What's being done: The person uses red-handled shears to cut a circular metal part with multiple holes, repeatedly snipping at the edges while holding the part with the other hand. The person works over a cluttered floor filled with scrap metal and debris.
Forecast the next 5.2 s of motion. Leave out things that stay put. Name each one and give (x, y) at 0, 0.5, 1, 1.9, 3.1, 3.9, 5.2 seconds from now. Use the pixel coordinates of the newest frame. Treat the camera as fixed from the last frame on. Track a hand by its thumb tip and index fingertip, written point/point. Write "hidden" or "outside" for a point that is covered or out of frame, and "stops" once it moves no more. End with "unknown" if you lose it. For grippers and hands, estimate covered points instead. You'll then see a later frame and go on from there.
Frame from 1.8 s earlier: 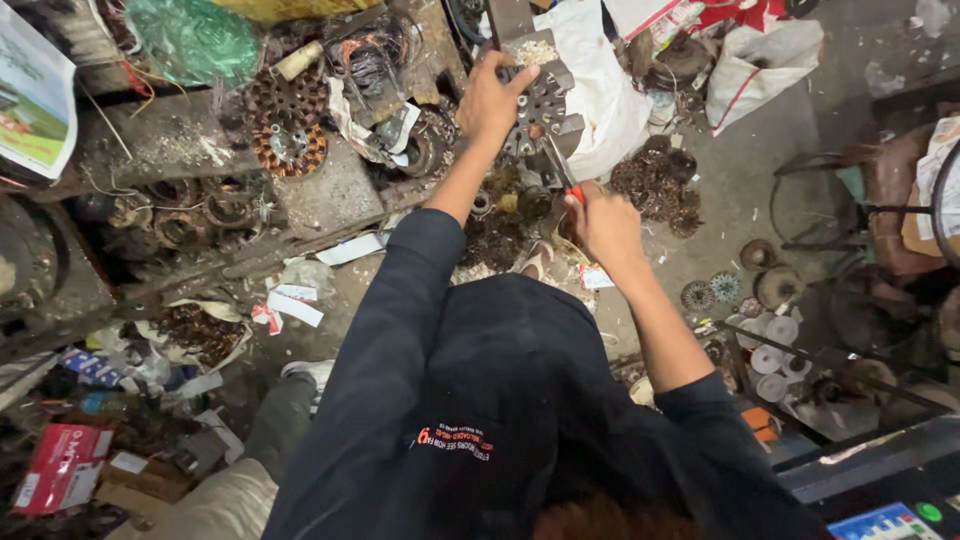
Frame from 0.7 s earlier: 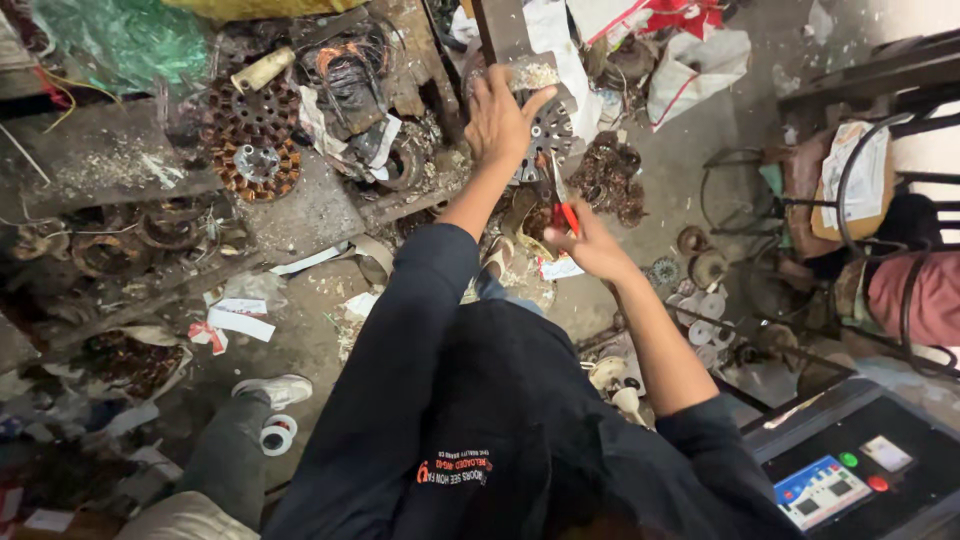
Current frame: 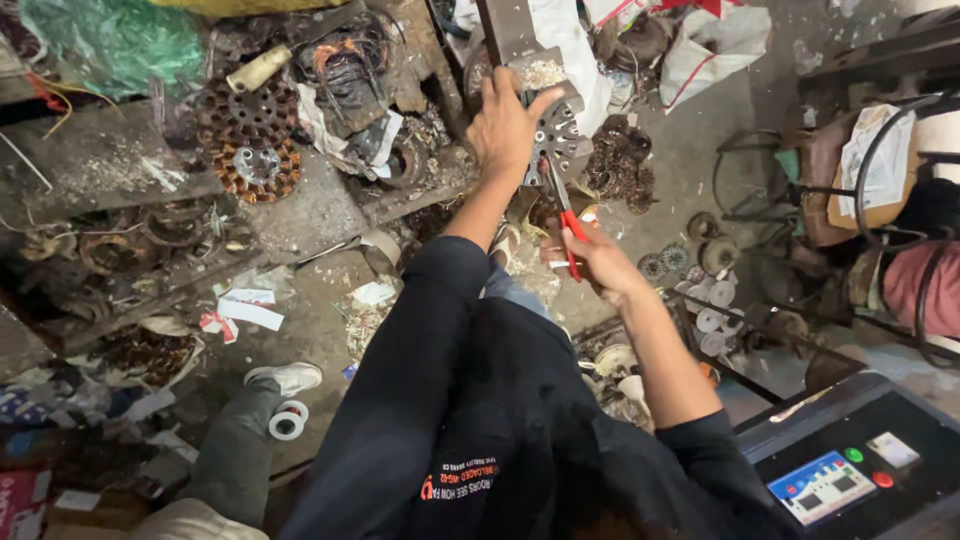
red-handled pliers: (567, 214) (572, 200) (563, 207) (557, 220) (536, 221) (532, 225) (548, 201)
slotted round metal stator: (546, 138) (556, 111) (558, 128) (556, 128) (543, 135) (540, 141) (538, 125)
left hand: (561, 90)/(511, 83) (563, 81)/(517, 75) (562, 87)/(526, 80) (552, 93)/(525, 90) (542, 89)/(517, 84) (541, 93)/(516, 90) (528, 76)/(507, 72)
right hand: (553, 240)/(544, 231) (568, 219)/(558, 232) (563, 219)/(555, 230) (563, 236)/(554, 231) (540, 227)/(512, 221) (541, 239)/(527, 242) (544, 251)/(551, 222)

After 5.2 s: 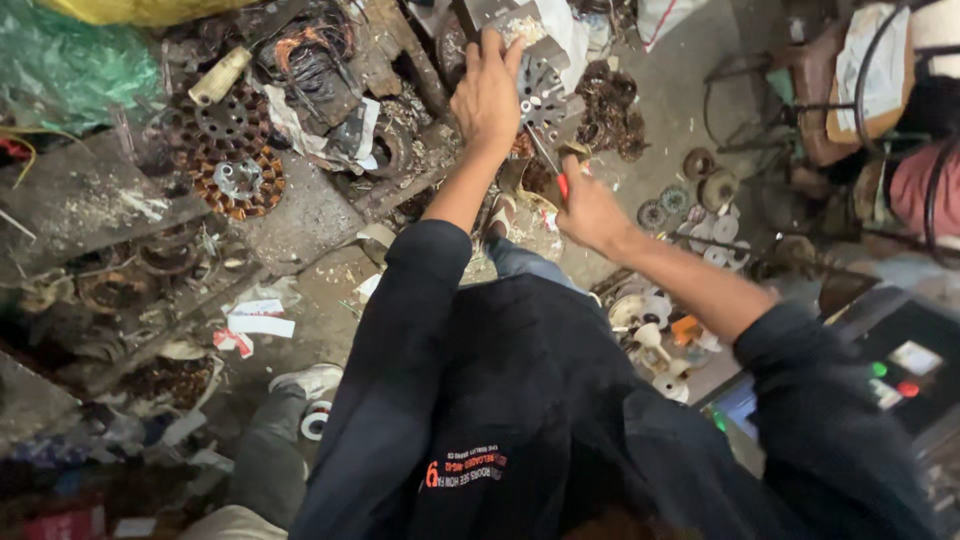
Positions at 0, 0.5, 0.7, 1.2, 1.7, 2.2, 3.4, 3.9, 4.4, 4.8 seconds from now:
red-handled pliers: (555, 172) (553, 175) (557, 169) (569, 155) (557, 172) (509, 200) (636, 243) (656, 232) (605, 220) (597, 156)
slotted round metal stator: (535, 94) (526, 108) (523, 104) (512, 127) (512, 138) (514, 128) (547, 118) (535, 58) (521, 116) (525, 115)
left hand: (519, 44)/(495, 45) (511, 52)/(484, 52) (505, 47)/(480, 51) (560, 69)/(520, 2) (565, 88)/(521, 23) (553, 81)/(513, 25) (534, 107)/(528, 85) (502, 118)/(529, 95) (548, 87)/(530, 51) (524, 90)/(533, 63)
right hand: (558, 225)/(561, 193) (563, 206)/(563, 186) (572, 188)/(577, 165) (578, 176)/(585, 156) (570, 179)/(578, 151) (542, 219)/(547, 211) (630, 238)/(634, 227) (654, 230)/(651, 221) (607, 215)/(605, 209) (630, 157)/(623, 145)

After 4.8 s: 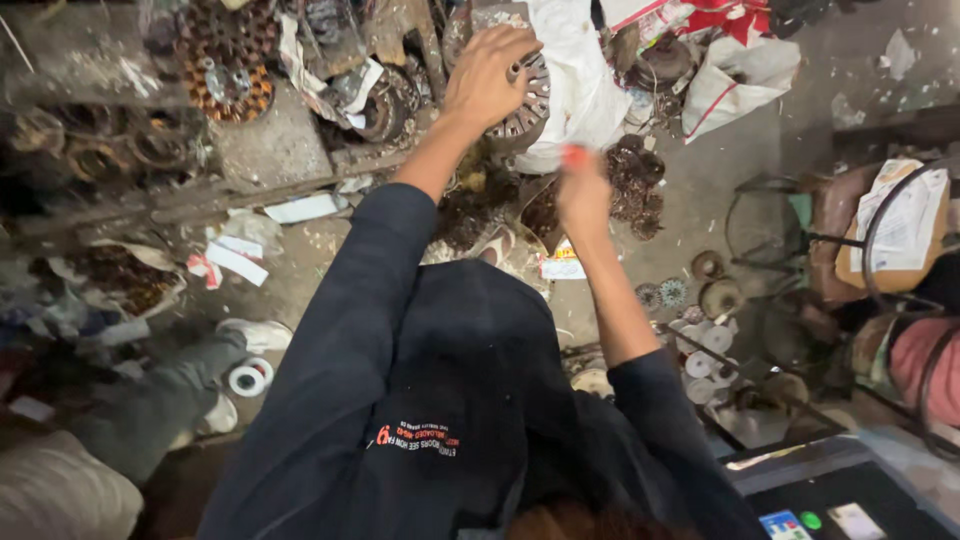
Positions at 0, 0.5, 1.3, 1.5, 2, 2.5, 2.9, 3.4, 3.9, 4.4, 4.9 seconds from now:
red-handled pliers: (573, 154) (566, 168) (576, 170) (544, 155) (560, 159) (557, 165) (594, 260) (565, 322) (530, 351) (540, 329) (524, 313)
slotted round metal stator: (513, 96) (503, 114) (495, 110) (492, 106) (485, 108) (492, 113) (530, 120) (524, 145) (280, 269) (90, 71) (55, 5)
round stator with dark copper windings: (225, 30) (225, 30) (225, 30) (225, 30) (225, 30) (225, 30) (225, 30) (225, 30) (225, 30) (225, 30) (209, 5)
left hand: (516, 69)/(532, 43) (515, 77)/(529, 55) (495, 79)/(523, 58) (496, 82)/(520, 62) (483, 95)/(512, 74) (491, 92)/(516, 76) (544, 109)/(549, 69) (527, 162)/(521, 130) (271, 258)/(262, 254) (50, 83)/(44, 75) outside
right hand: (605, 164)/(602, 151) (568, 162)/(574, 149) (572, 176)/(572, 166) (560, 177)/(563, 172) (559, 155)/(560, 153) (560, 188)/(559, 182) (579, 248)/(582, 247) (550, 327)/(555, 327) (522, 339)/(538, 333) (515, 330)/(532, 336) (515, 320)/(527, 322)

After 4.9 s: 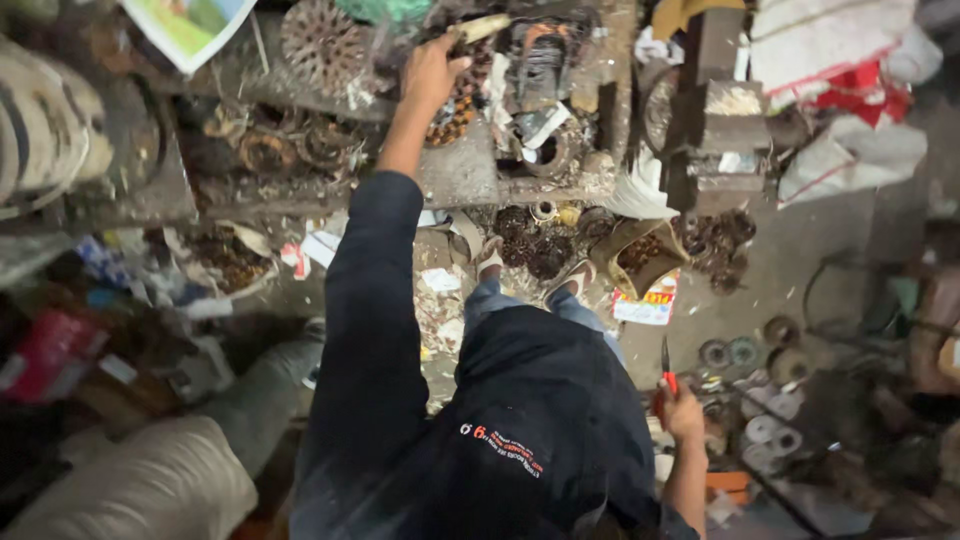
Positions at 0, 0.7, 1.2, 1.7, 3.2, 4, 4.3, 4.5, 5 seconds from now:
red-handled pliers: (669, 378) (692, 383) (764, 214) (800, 214) (687, 229) (706, 297) (702, 249) (698, 257) (672, 295)
round stator with dark copper windings: (462, 63) outside (645, 139) (700, 162) (696, 170) (687, 174) (692, 184) (699, 187) (674, 159)
left hand: (462, 55)/(450, 31) outside (638, 115)/(666, 122) (725, 117)/(712, 113) (751, 132)/(733, 124) (745, 149)/(726, 130) (754, 150)/(739, 142) (764, 153)/(746, 144) (726, 124)/(707, 115)
right hand: (663, 384)/(667, 386) (680, 358)/(686, 361) (731, 235)/(738, 236) (765, 224)/(789, 220) (686, 245)/(696, 230) (708, 289)/(708, 285) (699, 267)/(703, 267) (699, 249)/(686, 246) (662, 301)/(670, 287)

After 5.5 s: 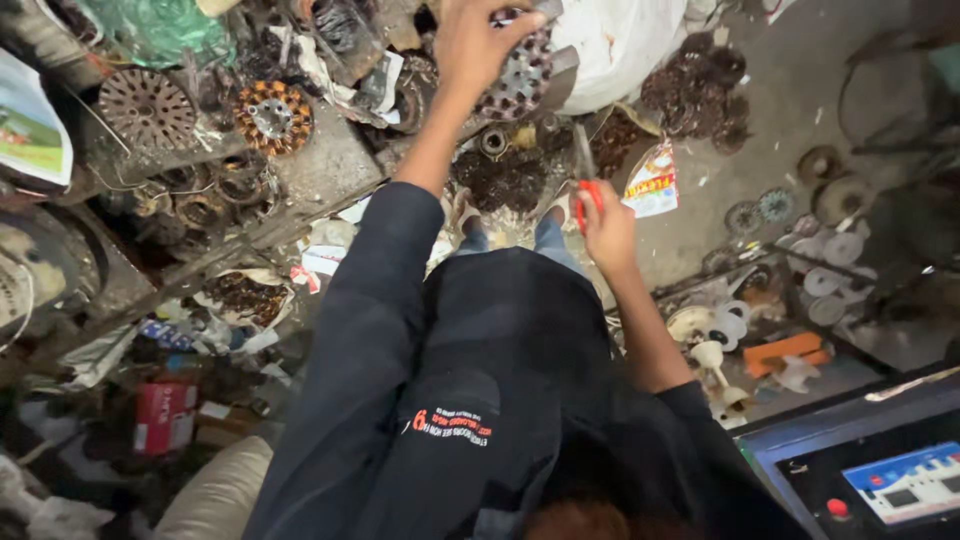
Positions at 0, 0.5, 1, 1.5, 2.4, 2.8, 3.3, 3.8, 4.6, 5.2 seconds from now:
red-handled pliers: (588, 185) (557, 143) (540, 156) (544, 192) (544, 132) (538, 149) (605, 246) (555, 162) (538, 171) (616, 231)
round stator with dark copper windings: (513, 72) (524, 59) (512, 60) (483, 55) (521, 68) (525, 80) (487, 48) (510, 69) (513, 81) (518, 92)
left hand: (536, 20)/(515, 8) (542, 5)/outside (532, 4)/(519, 1) outside (536, 18)/(528, 6) (540, 22)/(532, 10) outside (522, 20)/(515, 2) (517, 32)/(508, 21) (510, 44)/(487, 29)
right hand: (575, 178)/(575, 172) (555, 158)/(564, 152) (531, 144)/(522, 151) (558, 187)/(558, 172) (562, 162)/(571, 164) (546, 166)/(544, 162) (580, 251)/(591, 254) (575, 177)/(584, 173) (553, 178)/(554, 163) (597, 218)/(602, 214)

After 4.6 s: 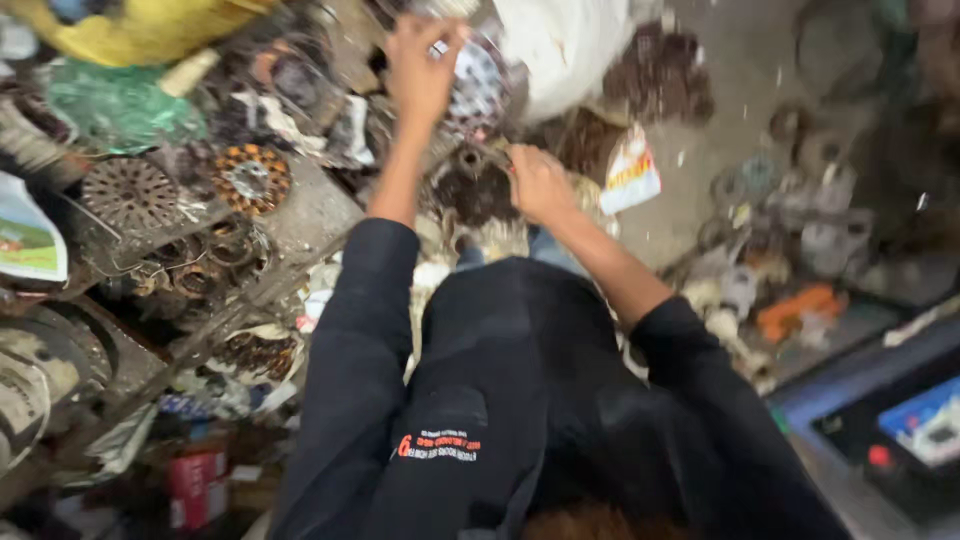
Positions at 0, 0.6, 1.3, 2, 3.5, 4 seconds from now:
red-handled pliers: (510, 168) (599, 215) (508, 161) (605, 237) (509, 137) (590, 220)
round stator with dark copper windings: (468, 84) (474, 93) (456, 91) (443, 75) (466, 85) (388, 83)
left hand: (462, 35)/(452, 26) (458, 48)/(433, 38) (433, 41)/(430, 36) (408, 31)/(399, 27) (448, 42)/(441, 37) (349, 37)/(343, 51)
right hand: (525, 173)/(524, 158) (577, 206)/(582, 201) (518, 157)/(502, 161) (599, 238)/(603, 228) (503, 160)/(504, 157) (578, 229)/(579, 225)

